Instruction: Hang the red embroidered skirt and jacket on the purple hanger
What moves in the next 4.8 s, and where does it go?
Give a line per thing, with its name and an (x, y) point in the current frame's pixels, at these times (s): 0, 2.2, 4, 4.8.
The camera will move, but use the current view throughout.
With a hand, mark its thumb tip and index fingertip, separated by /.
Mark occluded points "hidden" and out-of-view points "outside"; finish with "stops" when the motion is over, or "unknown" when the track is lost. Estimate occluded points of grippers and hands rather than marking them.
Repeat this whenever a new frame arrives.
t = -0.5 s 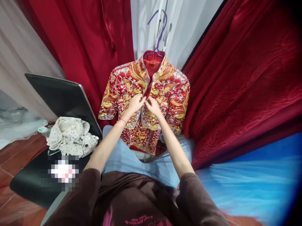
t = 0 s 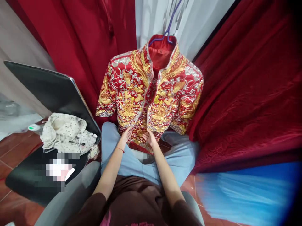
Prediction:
red and gold embroidered jacket: (152, 89) (149, 94) (150, 95) (150, 95)
left hand: (133, 126)/(132, 129) (145, 134)/(145, 135) (144, 137)/(143, 134) (143, 136)/(142, 134)
right hand: (147, 130)/(147, 131) (146, 136)/(146, 137) (145, 135)/(145, 141) (142, 123)/(142, 127)

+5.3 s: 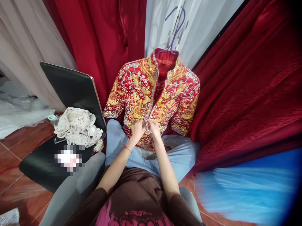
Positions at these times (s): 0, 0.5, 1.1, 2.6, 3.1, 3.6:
left hand: (146, 126)/(145, 125) (149, 122)/(148, 122) (147, 121)/(145, 122) (149, 45)/(143, 53) (133, 69)/(129, 66) (132, 73)/(127, 72)
right hand: (147, 119)/(146, 122) (154, 102)/(151, 105) (156, 76)/(152, 82) (186, 60)/(183, 66) (189, 85)/(195, 80) (188, 91)/(191, 86)

